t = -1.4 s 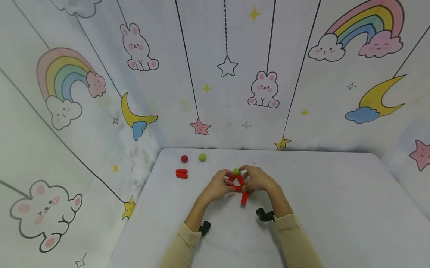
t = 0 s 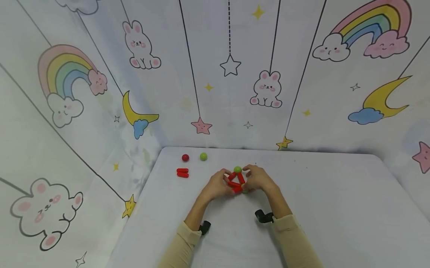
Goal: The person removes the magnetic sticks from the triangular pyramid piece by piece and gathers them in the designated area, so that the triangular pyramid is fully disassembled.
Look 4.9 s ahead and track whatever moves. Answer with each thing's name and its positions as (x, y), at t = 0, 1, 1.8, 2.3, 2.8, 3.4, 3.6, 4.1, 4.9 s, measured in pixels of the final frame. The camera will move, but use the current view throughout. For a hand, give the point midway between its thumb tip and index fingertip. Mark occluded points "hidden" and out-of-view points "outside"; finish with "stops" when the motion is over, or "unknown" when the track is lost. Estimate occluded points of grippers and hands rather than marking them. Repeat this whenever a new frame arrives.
red magnetic stick: (236, 191) (211, 180) (197, 178) (189, 178) (184, 179) stops
left hand: (234, 184) (209, 174) (193, 172) (185, 173) (179, 175) (177, 174) (177, 173) (192, 167) (227, 178)

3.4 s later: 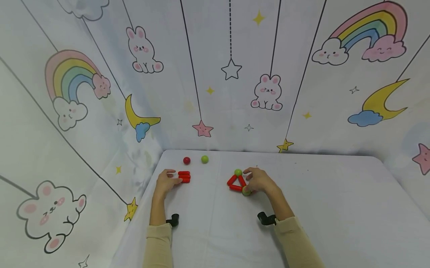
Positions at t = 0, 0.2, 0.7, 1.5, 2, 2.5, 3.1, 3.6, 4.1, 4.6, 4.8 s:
red magnetic stick: (236, 188) (236, 189) (236, 188) (234, 189) (235, 190) (235, 191) (234, 192) (233, 192) (221, 187) (207, 183) (201, 183)
left hand: (178, 176) (178, 175) (193, 170) (228, 180) (232, 183) (232, 187) (231, 186) (231, 186) (219, 181) (204, 178) (198, 178)

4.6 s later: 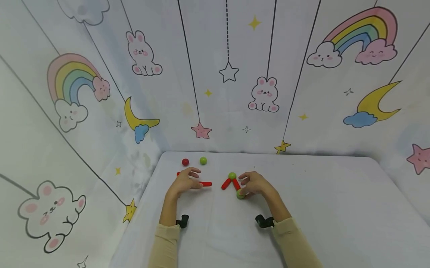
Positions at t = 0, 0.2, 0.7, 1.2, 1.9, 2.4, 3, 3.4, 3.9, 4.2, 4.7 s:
red magnetic stick: (206, 184) (199, 183) (192, 184) (185, 184) stops
red magnetic stick: (226, 184) (226, 184) (226, 184) (226, 184) (226, 184) (228, 187) (232, 190) (231, 192) (229, 193) stops
red magnetic stick: (236, 185) (236, 185) (236, 184) (236, 185) (236, 185) (239, 190) (242, 192) (242, 195) (235, 200) stops
green magnetic ball: (241, 194) (240, 194) (241, 195) (240, 194) (240, 194) (242, 199) (245, 202) (244, 206) (231, 212) stops
green magnetic ball: (232, 176) (232, 176) (232, 176) (232, 176) (232, 176) (236, 179) (238, 182) (239, 185) (239, 190) stops
left hand: (202, 179) (196, 178) (187, 178) (180, 179) (177, 180) (176, 179) (196, 174) (222, 184) (227, 186) stops
right hand: (241, 187) (240, 187) (240, 188) (240, 188) (240, 188) (242, 189) (242, 177) (239, 178) (239, 183) stops

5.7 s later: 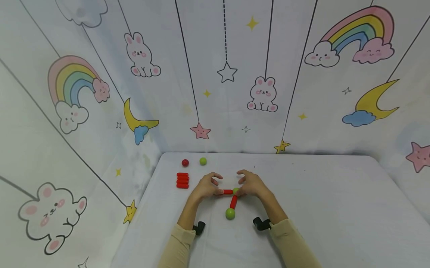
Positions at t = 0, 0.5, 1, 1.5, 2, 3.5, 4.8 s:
red magnetic stick: (226, 192) (220, 190) (208, 187) (196, 186) (187, 186) (182, 189) (181, 189)
red magnetic stick: (234, 202) (235, 203) (234, 203) (234, 202) (234, 202) (230, 200) (229, 194)
green magnetic ball: (230, 214) (232, 214) (232, 214) (231, 214) (231, 214) (221, 206) (221, 195)
left hand: (224, 186) (218, 184) (205, 180) (192, 179) (182, 179) (176, 183) (222, 188)

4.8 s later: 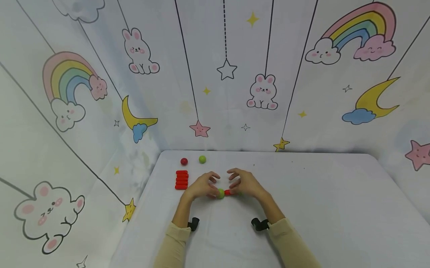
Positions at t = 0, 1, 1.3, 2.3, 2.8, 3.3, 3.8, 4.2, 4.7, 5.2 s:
green magnetic ball: (220, 194) (219, 192) (219, 193) (213, 178) (209, 167) (212, 161) stops
left hand: (221, 187) (222, 186) (221, 186) (215, 173) (211, 162) (213, 157) (215, 155) (214, 154) (215, 154) (213, 152)

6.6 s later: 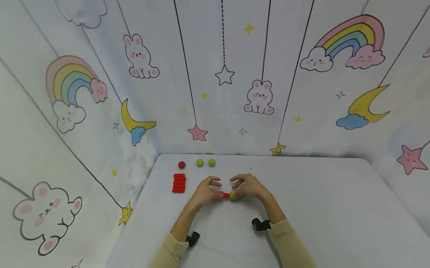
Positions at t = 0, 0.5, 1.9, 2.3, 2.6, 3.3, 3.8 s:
red magnetic stick: (224, 195) (222, 197) (187, 190) (179, 190) (178, 191) stops
left hand: (222, 188) (220, 189) (184, 181) (176, 182) (173, 185) stops

